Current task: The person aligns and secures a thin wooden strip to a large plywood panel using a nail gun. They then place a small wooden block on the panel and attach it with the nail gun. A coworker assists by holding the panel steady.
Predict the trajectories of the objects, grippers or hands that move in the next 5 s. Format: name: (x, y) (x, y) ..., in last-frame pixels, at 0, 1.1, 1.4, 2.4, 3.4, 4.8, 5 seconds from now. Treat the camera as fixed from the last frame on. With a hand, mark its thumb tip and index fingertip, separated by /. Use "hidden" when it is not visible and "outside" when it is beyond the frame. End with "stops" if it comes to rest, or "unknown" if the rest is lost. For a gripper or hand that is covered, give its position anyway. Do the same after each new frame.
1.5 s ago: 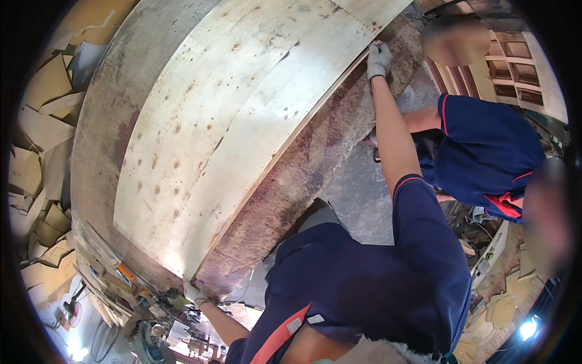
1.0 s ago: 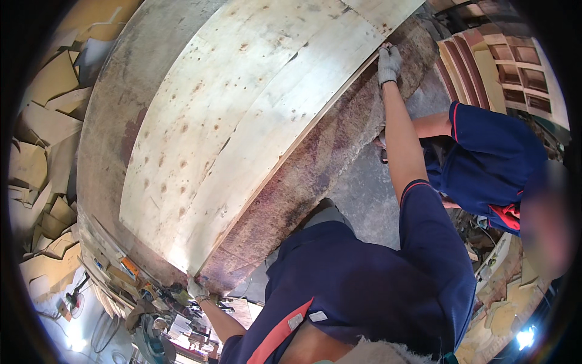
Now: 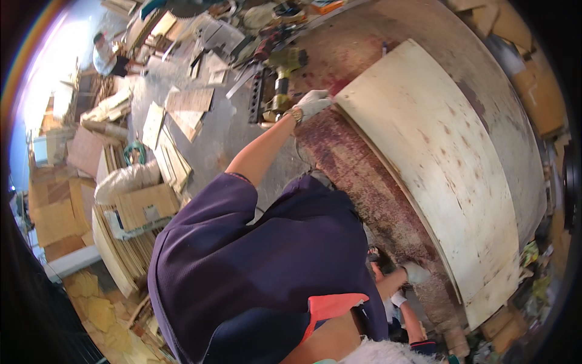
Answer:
torn brown sandpaper sheet: hidden (273, 106) (273, 106) (259, 102) (258, 175) (260, 169) (261, 170)
left hand: (332, 101)/(331, 100) (243, 129)/(246, 129) (260, 107)/(264, 108) (248, 115)/(257, 118) (245, 171)/(253, 172) (249, 170)/(258, 178) (249, 171)/(257, 177)
right hand: (429, 265)/(428, 261) (316, 251)/(310, 252) (281, 267)/(277, 271) (246, 247)/(248, 253) (251, 192)/(262, 186) (231, 184)/(251, 190) (233, 189)/(252, 196)

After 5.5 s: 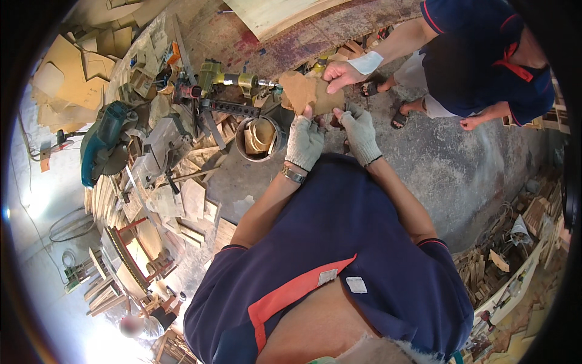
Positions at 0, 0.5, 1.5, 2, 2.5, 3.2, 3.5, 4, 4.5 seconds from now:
torn brown sandpaper sheet: (309, 94) (305, 94) (282, 130) (278, 119) (289, 99) (288, 95) (289, 94) (297, 97) (296, 94)
left hand: (306, 108)/(306, 105) (301, 108)/(302, 103) (276, 115)/(284, 110) (266, 120)/(287, 111) (292, 116)/(285, 107) (293, 112)/(288, 106) (293, 112)/(288, 106) (297, 115)/(293, 105) (292, 110)/(286, 100)
right hand: (337, 108)/(334, 112) (332, 114)/(333, 121) (329, 142)/(321, 129) (325, 132)/(332, 128) (330, 115)/(339, 97) (313, 134)/(317, 101) (316, 130)/(321, 100) (336, 108)/(339, 114) (336, 110)/(336, 115)

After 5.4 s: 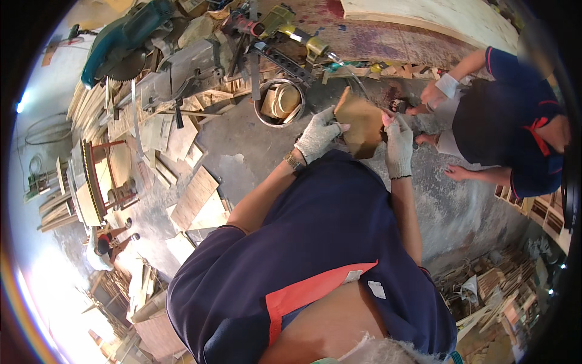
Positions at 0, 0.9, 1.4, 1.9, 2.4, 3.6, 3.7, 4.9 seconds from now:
torn brown sandpaper sheet: (359, 124) (265, 105) (272, 100) (272, 100) hidden hidden hidden hidden
left hand: (345, 126)/(344, 112) (271, 122)/(273, 121) (288, 143)/(288, 142) (343, 71)/(339, 70) (322, 19)/(322, 24) outside/(310, 4) outside/(309, 1) outside
right hand: (386, 116)/(383, 113) (355, 137)/(357, 134) (389, 135)/(387, 132) (434, 126)/(429, 125) (431, 95)/(426, 95) (454, 38)/(450, 37) (447, 43)/(443, 41) (432, 44)/(434, 46)

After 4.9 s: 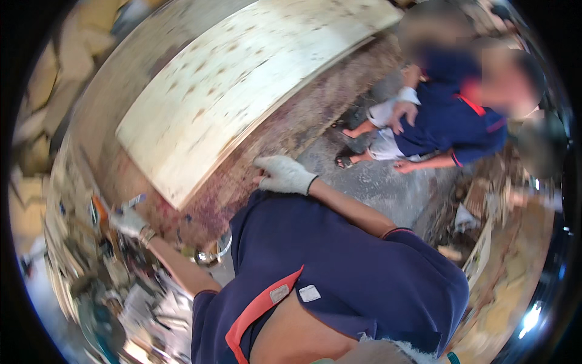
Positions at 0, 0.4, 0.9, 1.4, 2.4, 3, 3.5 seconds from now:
pen with blue cap: (130, 203) (275, 144) (300, 148) (302, 144) (300, 149) (331, 104) (274, 109)
left hand: (123, 203)/(117, 206) (261, 164)/(263, 163) (285, 164)/(288, 165) (290, 153)/(298, 154) (279, 164)/(286, 175) (256, 169)/(251, 177) (272, 138)/(260, 132)
right hand: (258, 180)/(263, 171) (257, 150)/(260, 158) (283, 151)/(289, 159) (289, 140)/(292, 145) (284, 155)/(294, 161) (313, 100)/(312, 102) (262, 114)/(262, 111)

